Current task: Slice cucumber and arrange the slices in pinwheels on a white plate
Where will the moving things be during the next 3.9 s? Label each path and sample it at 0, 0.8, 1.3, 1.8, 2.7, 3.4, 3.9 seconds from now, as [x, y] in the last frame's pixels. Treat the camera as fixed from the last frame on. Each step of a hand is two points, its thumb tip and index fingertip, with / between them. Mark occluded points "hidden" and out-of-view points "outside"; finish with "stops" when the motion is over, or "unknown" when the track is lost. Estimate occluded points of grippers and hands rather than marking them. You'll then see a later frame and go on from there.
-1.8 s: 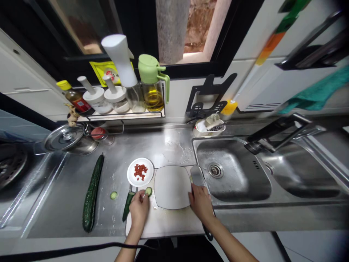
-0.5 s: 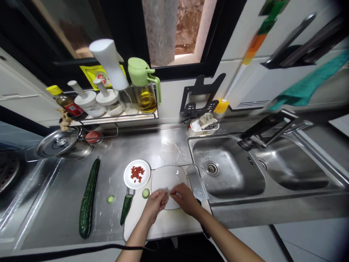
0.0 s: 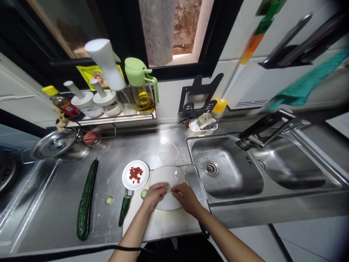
thin cucumber slice: [168, 188] [166, 174] stops
thin cucumber slice: hidden hidden hidden [145, 193] [145, 193] [145, 194] [160, 191]
left hand: [168, 187]/[168, 185] [163, 169]/[166, 167] [163, 169]/[166, 168] [164, 173]/[167, 170] [144, 193]/[144, 190] [142, 196]/[144, 192] [158, 194]/[158, 194]
right hand: [175, 192]/[172, 192] [171, 174]/[168, 176] [171, 175]/[168, 176] [170, 183]/[166, 180] [176, 192]/[172, 189] [176, 199]/[171, 196] [165, 192]/[161, 190]

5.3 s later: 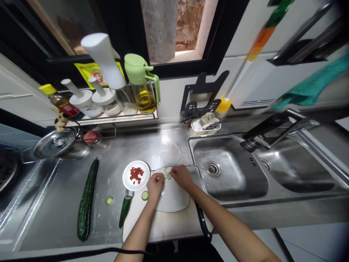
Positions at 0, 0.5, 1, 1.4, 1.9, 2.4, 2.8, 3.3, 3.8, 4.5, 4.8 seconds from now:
thin cucumber slice: [145, 195] [145, 195] [145, 195] [145, 195] [145, 195] [145, 195] [145, 194] [147, 195] [167, 198] [177, 197] [180, 192]
left hand: [163, 177]/[163, 176] [163, 175]/[164, 173] [162, 175]/[164, 172] [162, 175]/[165, 175] [143, 194]/[143, 191] [141, 198]/[142, 193] [142, 196]/[144, 191] [147, 196]/[147, 197] [167, 196]/[166, 197] [176, 196]/[176, 193] [176, 192]/[175, 193]
right hand: [172, 172]/[172, 175] [171, 168]/[171, 171] [171, 170]/[171, 170] [172, 170]/[172, 172] [178, 190]/[177, 191] [179, 202]/[177, 204] [179, 202]/[177, 205] [177, 202]/[175, 204] [171, 198]/[169, 200] [181, 197]/[180, 198] [186, 190]/[185, 189]

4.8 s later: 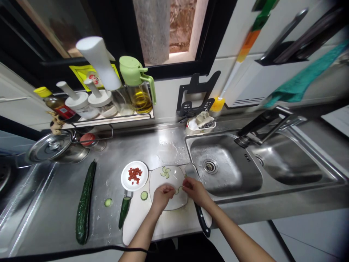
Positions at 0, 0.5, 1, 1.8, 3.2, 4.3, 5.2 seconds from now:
thin cucumber slice: [144, 195] [144, 195] [144, 195] [144, 195] [144, 194] [169, 195] [179, 188]
left hand: [175, 190]/[174, 191] [175, 186]/[177, 187] [175, 186]/[176, 186] [174, 185]/[176, 186] [142, 196]/[144, 192] [169, 195]/[168, 197] [176, 186]/[176, 184]
right hand: [184, 187]/[183, 187] [184, 181]/[183, 182] [186, 183]/[185, 184] [188, 193]/[183, 184] [184, 200]/[180, 195] [173, 197]/[171, 199] [185, 194]/[181, 195]

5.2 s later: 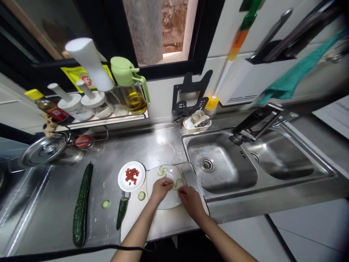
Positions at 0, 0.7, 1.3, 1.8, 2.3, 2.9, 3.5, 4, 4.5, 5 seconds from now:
thin cucumber slice: [141, 195] [141, 195] [141, 195] [141, 195] [141, 195] [141, 195] [145, 195] [164, 194] [167, 196] [167, 198]
left hand: [173, 184]/[173, 183] [173, 179]/[176, 178] [173, 178]/[176, 178] [173, 178]/[175, 180] [145, 194]/[146, 193] [139, 197]/[139, 194] [144, 198]/[144, 198] [162, 195]/[162, 196] [165, 193]/[165, 190] [163, 194]/[165, 192]
right hand: [182, 192]/[178, 193] [181, 186]/[179, 188] [180, 186]/[179, 188] [181, 186]/[179, 188] [181, 198]/[179, 199] [176, 201]/[175, 204] [172, 202]/[168, 202] [168, 194]/[166, 197] [171, 197]/[168, 198] [173, 198]/[171, 200]

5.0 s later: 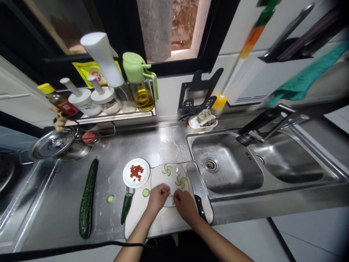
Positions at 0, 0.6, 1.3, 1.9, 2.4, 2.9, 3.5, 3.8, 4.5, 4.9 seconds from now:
thin cucumber slice: [146, 192] [146, 192] [146, 192] [146, 192] [146, 192] [147, 191] [168, 196] stops
left hand: [167, 192]/[170, 191] [167, 191]/[170, 191] [167, 191]/[170, 192] [161, 189]/[163, 187] [144, 195]/[143, 191] [146, 194]/[146, 194] [166, 194]/[165, 195] [167, 191]/[170, 196] [167, 198]/[167, 199] [165, 199]/[167, 200]

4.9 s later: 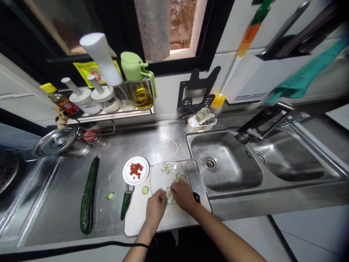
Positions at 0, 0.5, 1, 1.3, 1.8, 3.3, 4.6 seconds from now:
thin cucumber slice: [145, 190] [145, 190] [145, 190] [145, 190] [145, 190] [161, 193] [157, 184]
left hand: [164, 196]/[166, 197] [164, 196]/[167, 197] [164, 197]/[167, 195] [164, 197]/[168, 197] [143, 192]/[142, 188] [160, 195]/[159, 191] [155, 184]/[154, 184]
right hand: [173, 188]/[172, 192] [172, 188]/[172, 191] [174, 190]/[173, 192] [174, 191]/[174, 193] [176, 193]/[175, 194] [165, 192]/[160, 192] [166, 180]/[163, 182]

